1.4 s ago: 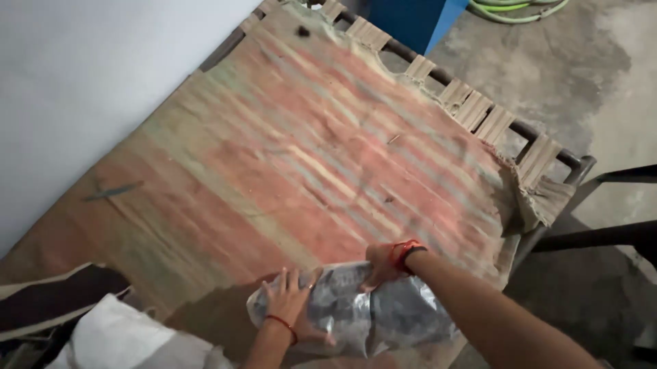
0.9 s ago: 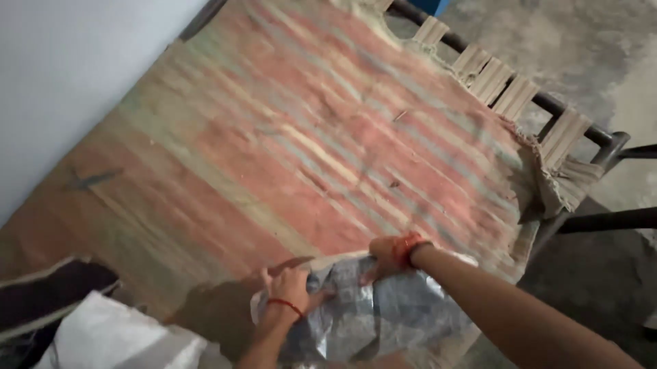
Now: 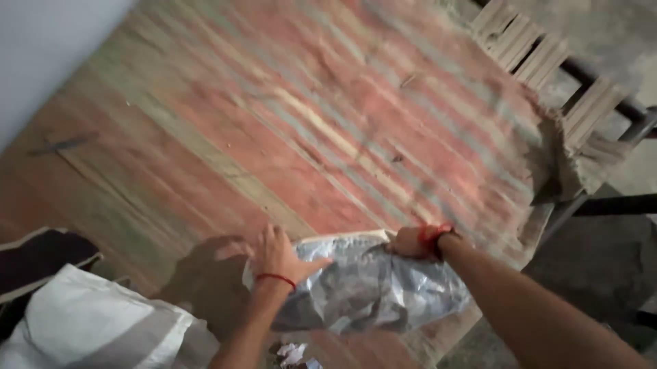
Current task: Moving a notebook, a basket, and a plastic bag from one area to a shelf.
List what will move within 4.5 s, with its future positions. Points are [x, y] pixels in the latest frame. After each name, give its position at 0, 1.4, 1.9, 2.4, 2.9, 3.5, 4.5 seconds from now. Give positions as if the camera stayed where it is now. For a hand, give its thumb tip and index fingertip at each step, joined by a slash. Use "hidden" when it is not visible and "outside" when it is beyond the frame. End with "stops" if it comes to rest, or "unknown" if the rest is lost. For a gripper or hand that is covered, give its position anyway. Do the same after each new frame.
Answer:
silver-grey woven plastic bag: [359, 284] [366, 279] [372, 274] [376, 276] [400, 277] [580, 299] outside
left hand: [327, 261]/[279, 227] [302, 253]/[275, 264] [305, 253]/[278, 268] [304, 262]/[276, 279] [304, 241]/[264, 245] [427, 212]/[387, 196] outside
right hand: [387, 243]/[409, 253] [426, 248]/[431, 259] [431, 249]/[429, 260] [442, 247]/[440, 253] [510, 260]/[503, 261] outside outside

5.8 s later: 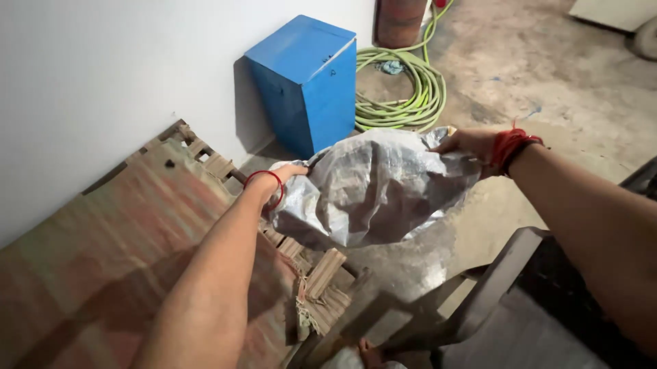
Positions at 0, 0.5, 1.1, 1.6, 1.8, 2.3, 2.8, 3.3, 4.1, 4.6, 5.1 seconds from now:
silver-grey woven plastic bag: [374, 188] [383, 162] [383, 125] [383, 116] [391, 99] [396, 71] [369, 33] [352, 9] [332, 2] [314, 22] [302, 27]
left hand: [307, 168]/[303, 180] [317, 149]/[314, 159] [327, 121]/[311, 133] [329, 115]/[318, 128] [335, 102]/[328, 120] [345, 78]/[336, 96] [329, 41]/[313, 60] [318, 13]/[301, 33] [301, 10]/[284, 28] [286, 30]/[268, 48] [274, 36]/[260, 57]
right hand: [433, 151]/[432, 157] [437, 128]/[436, 134] [432, 93]/[431, 99] [429, 86]/[431, 91] [433, 71]/[442, 76] [435, 39]/[437, 43] [407, 12]/[411, 16] [386, 1]/[386, 5] outside/[372, 1] [344, 8]/[352, 13] [324, 9]/[325, 11]

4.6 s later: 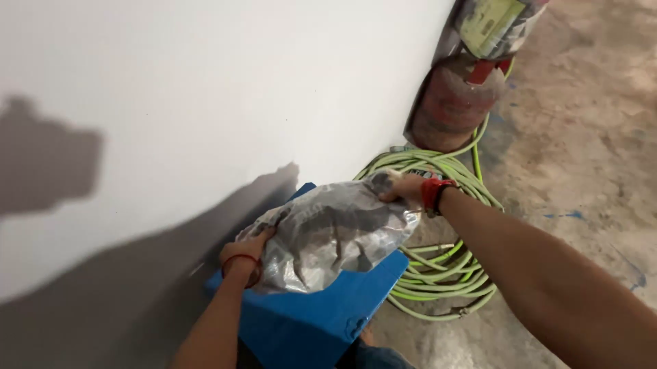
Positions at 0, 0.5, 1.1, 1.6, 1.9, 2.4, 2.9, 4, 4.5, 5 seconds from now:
silver-grey woven plastic bag: [326, 234] [304, 237] [268, 251] [251, 254] [248, 247] [252, 248] [240, 251] [238, 279] stops
left hand: [273, 229]/[242, 248] [250, 243]/[226, 270] [217, 262]/[198, 284] [207, 261]/[189, 290] [206, 252]/[195, 291] [204, 252]/[173, 281] [234, 269]/[221, 247] [338, 309]/[316, 269] [362, 365]/[339, 321] outside
right hand: [382, 197]/[395, 193] [346, 193]/[347, 179] [316, 196]/[338, 192] [294, 194]/[313, 192] [287, 204]/[331, 184] [269, 245]/[288, 203] [274, 249]/[290, 209] [333, 317]/[340, 282] outside/[357, 348] outside

